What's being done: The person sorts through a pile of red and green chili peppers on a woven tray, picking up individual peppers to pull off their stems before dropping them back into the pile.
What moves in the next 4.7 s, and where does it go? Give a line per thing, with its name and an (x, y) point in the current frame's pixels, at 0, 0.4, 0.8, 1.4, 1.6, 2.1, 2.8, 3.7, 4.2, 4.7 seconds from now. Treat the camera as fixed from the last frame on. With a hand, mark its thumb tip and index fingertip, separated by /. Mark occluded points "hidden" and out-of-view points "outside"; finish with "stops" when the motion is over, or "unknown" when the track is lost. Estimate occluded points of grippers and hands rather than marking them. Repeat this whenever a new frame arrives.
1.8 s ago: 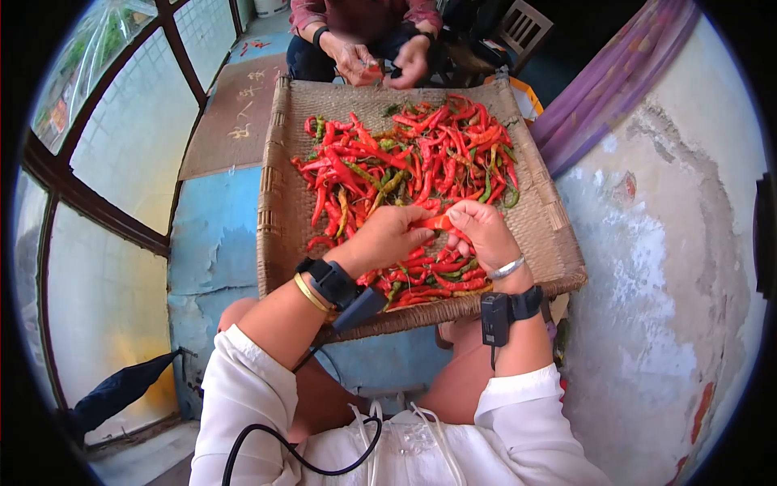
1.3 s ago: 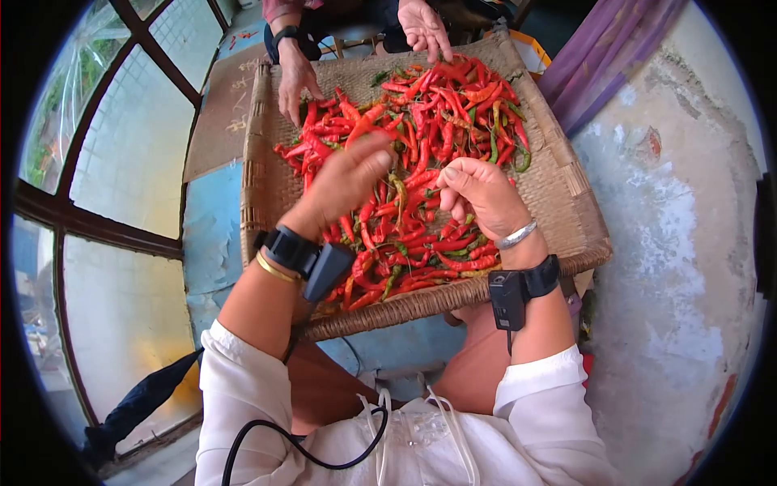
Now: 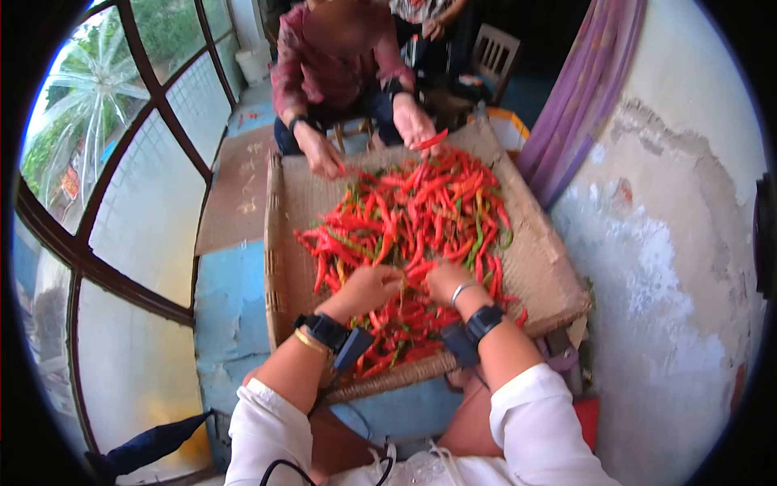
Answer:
red chili pepper: (418, 272) (406, 274) (390, 270) hidden hidden hidden hidden hidden hidden hidden
red chili pepper: hidden hidden hidden hidden hidden (398, 252) (409, 184) hidden hidden hidden
left hand: (399, 284)/(399, 278) (415, 287)/(415, 295) (396, 289)/(386, 298) (388, 287)/(388, 265) (391, 279)/(392, 262) (401, 285)/(401, 280) (394, 227)/(398, 211) (401, 273)/(402, 276) (407, 276)/(405, 278) (396, 279)/(395, 287)
right hand: (436, 291)/(435, 287) (406, 267)/(408, 276) (417, 266)/(418, 273) (401, 274)/(407, 280) (402, 273)/(409, 278) (412, 269)/(419, 274) (419, 283)/(428, 281) (417, 281)/(421, 278) (411, 282)/(413, 285) (410, 263)/(410, 272)

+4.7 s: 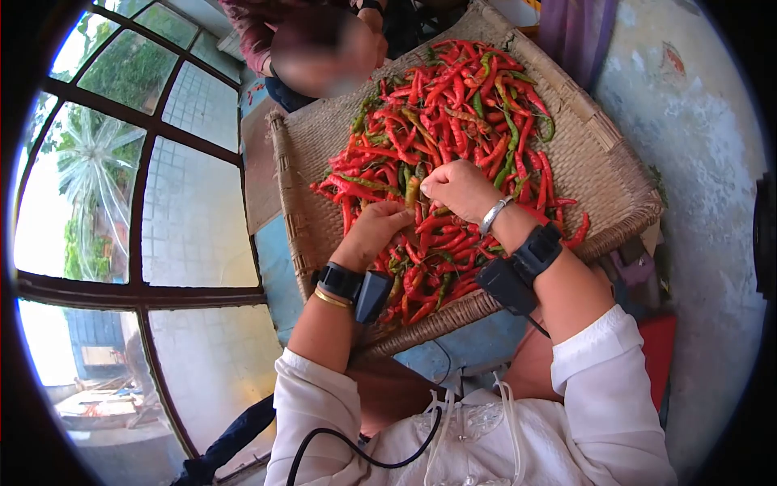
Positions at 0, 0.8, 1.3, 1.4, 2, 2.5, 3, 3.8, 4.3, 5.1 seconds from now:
red chili pepper: hidden hidden hidden hidden hidden hidden (401, 207) (343, 123) hidden hidden
left hand: (414, 210)/(416, 220) (378, 195)/(380, 189) (410, 214)/(406, 208) (404, 215)/(403, 213) (357, 167)/(354, 153) (367, 191)/(367, 184) (401, 185)/(397, 181) (352, 146)/(359, 162) (389, 156)/(396, 138) (419, 197)/(416, 192)
right hand: (423, 189)/(429, 198) (420, 190)/(429, 198) (413, 202)/(417, 198) (416, 195)/(419, 196) (427, 164)/(425, 171) (422, 175)/(422, 180) (402, 211)/(405, 200) (429, 164)/(427, 168) (435, 153)/(430, 157) (416, 174)/(424, 178)

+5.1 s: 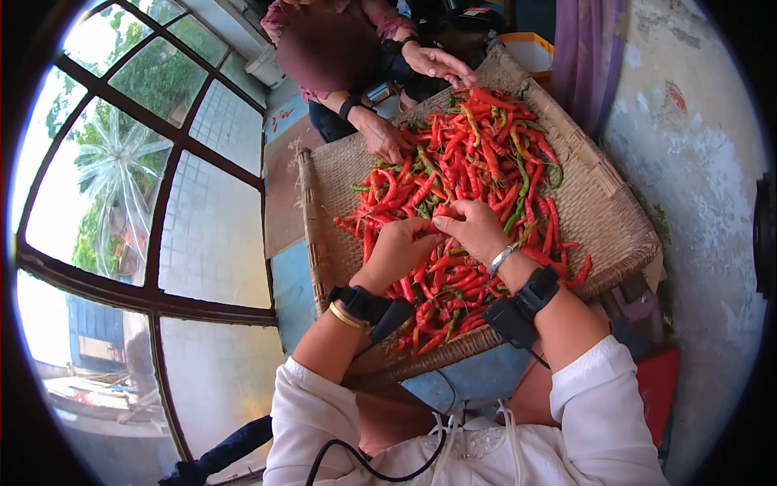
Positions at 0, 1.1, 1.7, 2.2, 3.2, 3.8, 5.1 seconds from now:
large red chili pepper: hidden hidden (385, 216) (394, 236) hidden hidden hidden
left hand: (436, 239)/(434, 234) (400, 237)/(405, 226) (358, 192)/(366, 197) (379, 240)/(385, 227) (355, 199)/(362, 198) (428, 255)/(430, 265) (379, 219)/(388, 219)
right hand: (435, 218)/(442, 222) (444, 212)/(446, 224) (427, 267)/(435, 268) (434, 242)/(440, 248) (436, 245)/(444, 242) (444, 220)/(448, 235) (430, 230)/(428, 221)

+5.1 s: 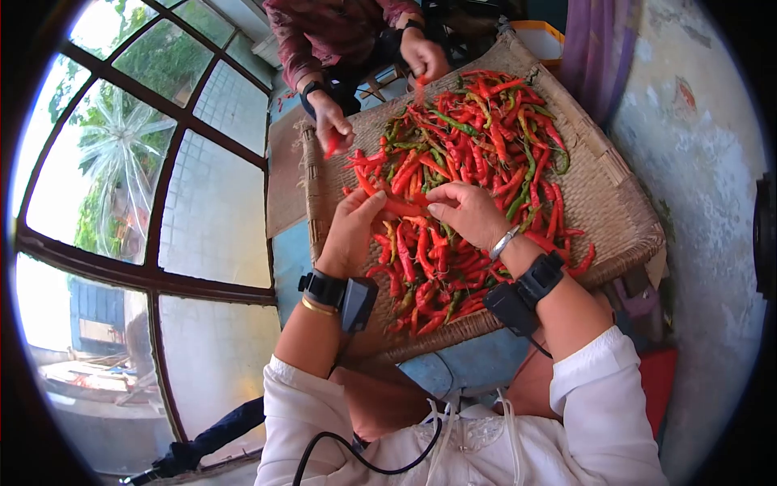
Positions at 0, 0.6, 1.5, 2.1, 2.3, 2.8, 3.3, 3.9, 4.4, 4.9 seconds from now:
large orange-red chili pepper: (398, 207) (395, 244) (375, 236) (394, 239) (389, 243) (394, 244) hidden hidden hidden hidden
red chili pepper: hidden (427, 261) (378, 182) hidden hidden hidden hidden hidden hidden hidden
red chili pepper: hidden hidden hidden hidden hidden hidden hidden (415, 241) (408, 157) hidden
left hand: (381, 193)/(390, 195) (378, 222)/(390, 220) (354, 208)/(361, 208) (366, 211)/(379, 211) (370, 211)/(387, 217) (385, 215)/(394, 222) (363, 209)/(369, 203) (406, 237)/(404, 228) (388, 218)/(391, 218) (400, 227)/(400, 226)
right hand: (433, 206)/(432, 198) (414, 248)/(409, 250) (400, 169)/(401, 171) (429, 244)/(431, 250) (425, 205)/(423, 202) (400, 253)/(409, 265) (414, 177)/(419, 166) (419, 236)/(423, 230) (428, 154)/(425, 148) (445, 235)/(460, 228)

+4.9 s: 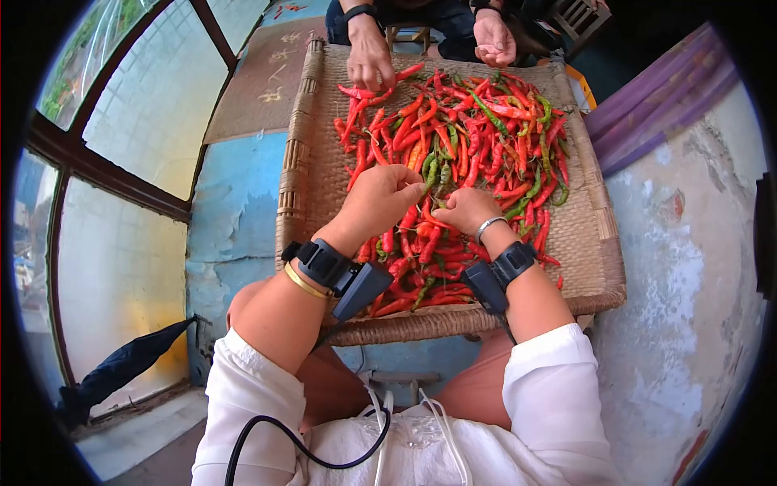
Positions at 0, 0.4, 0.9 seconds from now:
small green chili pepper: (442, 203) (435, 202) (469, 152)
left hand: (421, 189)/(414, 187) (434, 219)/(424, 214) (429, 223)/(414, 232)
right hand: (441, 215)/(454, 214) (437, 197)/(444, 205) (470, 158)/(470, 165)

